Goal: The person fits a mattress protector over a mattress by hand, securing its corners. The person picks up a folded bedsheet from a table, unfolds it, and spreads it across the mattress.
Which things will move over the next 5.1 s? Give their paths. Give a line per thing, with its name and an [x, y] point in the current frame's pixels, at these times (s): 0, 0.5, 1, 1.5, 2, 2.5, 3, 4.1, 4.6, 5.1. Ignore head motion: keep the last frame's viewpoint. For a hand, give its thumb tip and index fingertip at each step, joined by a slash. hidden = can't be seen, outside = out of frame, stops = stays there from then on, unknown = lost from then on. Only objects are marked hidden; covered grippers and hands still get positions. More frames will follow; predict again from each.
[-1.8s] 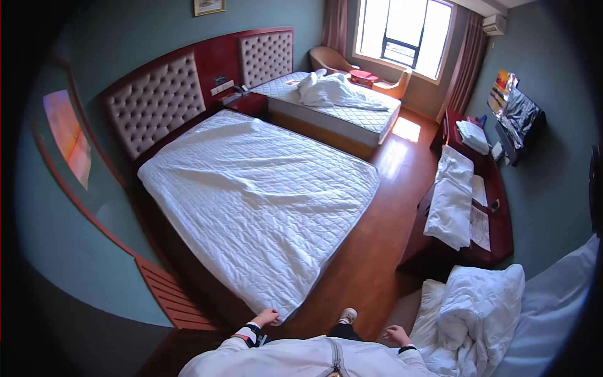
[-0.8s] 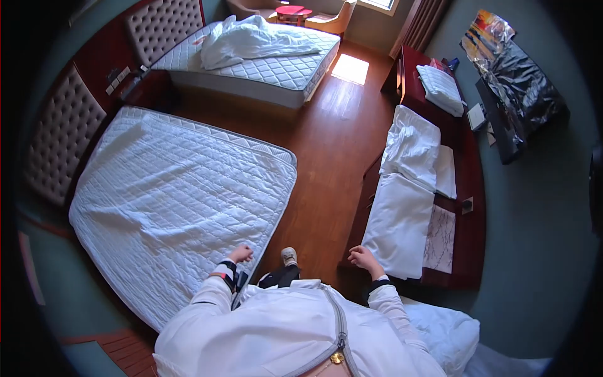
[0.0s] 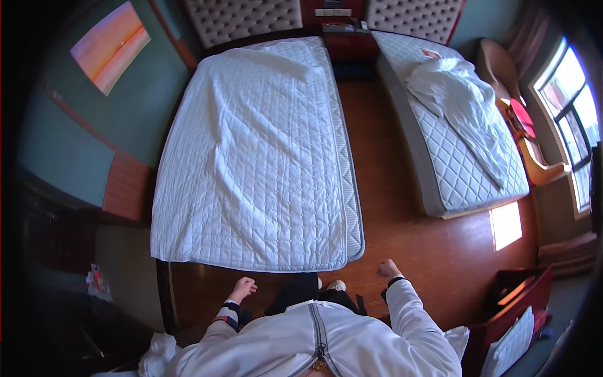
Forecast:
white quilted mattress protector: [256, 158] [256, 158] [252, 152] [261, 153] [282, 164] [284, 160] [277, 114] [288, 112] [277, 97] [275, 88]
left hand: [254, 280]/[256, 283] [261, 275]/[261, 276] [345, 231]/[330, 226] [348, 239]/[344, 238] [363, 241]/[361, 240] [362, 245]/[359, 244] [355, 174]/[350, 175] [360, 148]/[356, 149] [357, 149]/[355, 151] [356, 136]/[354, 136]
right hand: [378, 265]/[376, 267] [334, 239]/[342, 233] [335, 221]/[334, 228] [354, 211]/[342, 195] [362, 189]/[362, 188] [362, 194]/[362, 193] [357, 170]/[353, 172] [360, 150]/[357, 148] [337, 117]/[333, 118] [330, 105]/[328, 105]

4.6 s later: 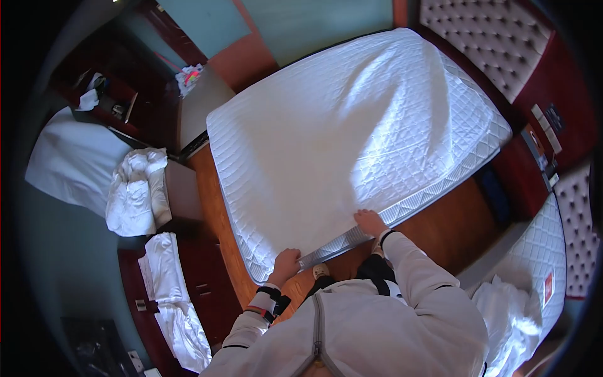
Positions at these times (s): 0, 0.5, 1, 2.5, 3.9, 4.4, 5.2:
white quilted mattress protector: [334, 141] [348, 131] [362, 133] [388, 119] [434, 107] [463, 97] [442, 87]
left hand: [297, 261]/[297, 259] [297, 258]/[299, 255] [317, 258]/[316, 251] [391, 223]/[391, 221] [448, 180]/[447, 177] [488, 152]/[486, 148] [479, 145]/[473, 141]
right hand: [360, 222]/[357, 217] [380, 205]/[379, 202] [401, 218]/[400, 218] [442, 188]/[442, 187] [471, 159]/[470, 157] [494, 152]/[491, 151] [476, 132]/[476, 130]

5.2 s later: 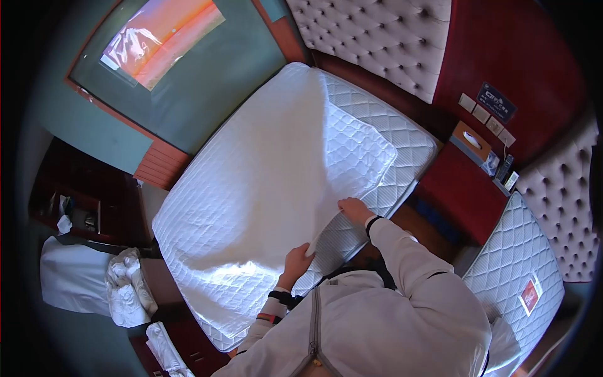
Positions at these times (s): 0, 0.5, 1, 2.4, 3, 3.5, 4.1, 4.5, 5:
white quilted mattress protector: [264, 193] [305, 175] [300, 158] [324, 122] [364, 120] [368, 135] [371, 129] [393, 120] [408, 107]
left hand: [315, 254]/[309, 250] [387, 202]/[378, 193] [382, 185]/[376, 187] [407, 149]/[403, 146] [413, 175]/[412, 176] [414, 180]/[413, 180] [407, 192]/[405, 192] [410, 132]/[410, 128] [425, 131]/[426, 129]
right hand: [341, 210]/[341, 207] [382, 197]/[384, 195] [387, 183]/[386, 176] [398, 166]/[397, 156] [449, 155]/[445, 147] [427, 155]/[426, 154] [415, 143]/[413, 142] [418, 148]/[419, 142] [428, 142]/[436, 144]

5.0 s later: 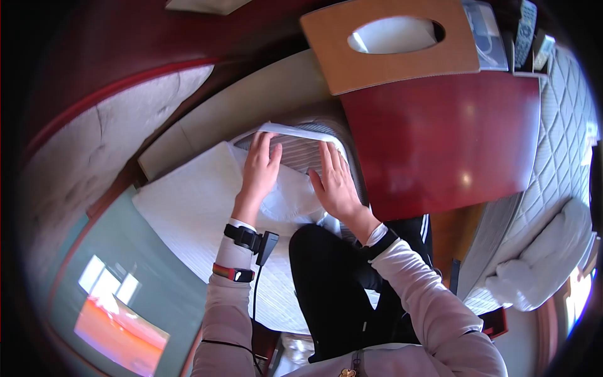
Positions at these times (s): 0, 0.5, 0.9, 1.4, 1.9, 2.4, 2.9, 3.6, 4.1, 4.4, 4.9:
white quilted mattress protector: [212, 221] [255, 230] [260, 220] [264, 222] [278, 222] [265, 219] [264, 216] [271, 219] [270, 215] [265, 213] [262, 208]
left hand: [280, 147]/[274, 131] [314, 131]/[313, 125] [309, 116]/[310, 114] [315, 104]/[317, 102] [322, 102]/[320, 96] [319, 99]/[321, 95] [309, 100]/[314, 92] [316, 108]/[310, 105] [305, 113]/[302, 115] [318, 110]/[320, 103] [303, 97]/[308, 96]
right hand: [313, 173]/[327, 141] [334, 188]/[356, 169] [354, 195]/[363, 180] [362, 203]/[362, 199] [367, 208]/[365, 205] [368, 208]/[363, 205] [373, 196]/[368, 191] [381, 196]/[378, 192] [371, 194]/[368, 190] [362, 189]/[360, 185] [367, 192]/[365, 188]

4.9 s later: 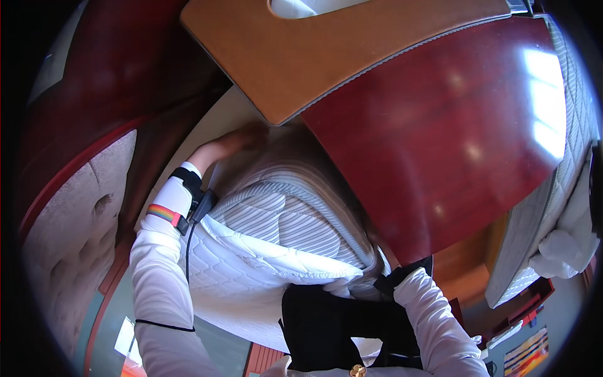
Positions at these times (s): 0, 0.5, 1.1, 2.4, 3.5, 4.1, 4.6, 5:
white quilted mattress protector: [245, 287] [238, 292] [238, 288] [236, 294] [248, 329] [204, 307] [214, 320] [242, 327]
left hand: [256, 133]/[264, 128] [261, 144]/[272, 128] [257, 146]/[272, 132] [224, 187]/[227, 182] [239, 231]/[239, 227] [236, 249]/[214, 237] [245, 263]/[225, 246] [241, 270]/[220, 267]
right hand: [372, 229]/[370, 224] [370, 223]/[368, 217] [368, 224]/[367, 219] [376, 224]/[375, 220] [313, 276]/[302, 259] [300, 240]/[300, 227] [244, 212]/[251, 205] [240, 215]/[244, 202]

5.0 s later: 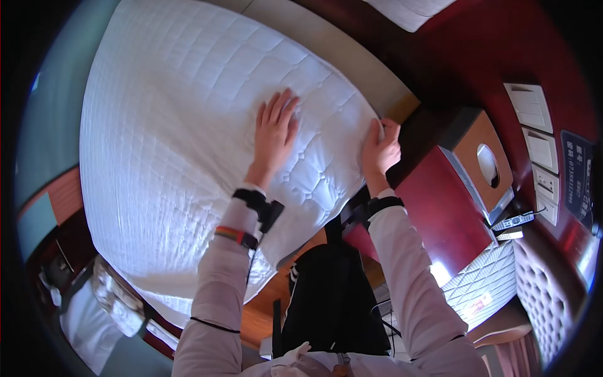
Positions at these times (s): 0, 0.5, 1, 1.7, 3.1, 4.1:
white quilted mattress protector: [193, 146] [206, 201] [192, 243] [193, 261] [185, 294] [181, 310]
left hand: [297, 122]/[297, 100] [274, 281]/[253, 268] [245, 304]/[241, 299] [236, 315]/[232, 310] [217, 324]/[213, 322] [200, 321]/[197, 320]
right hand: [375, 121]/[383, 123] [391, 120]/[396, 106] [265, 275]/[242, 268] [239, 294]/[223, 291] [225, 312]/[211, 306] [212, 334]/[207, 331]

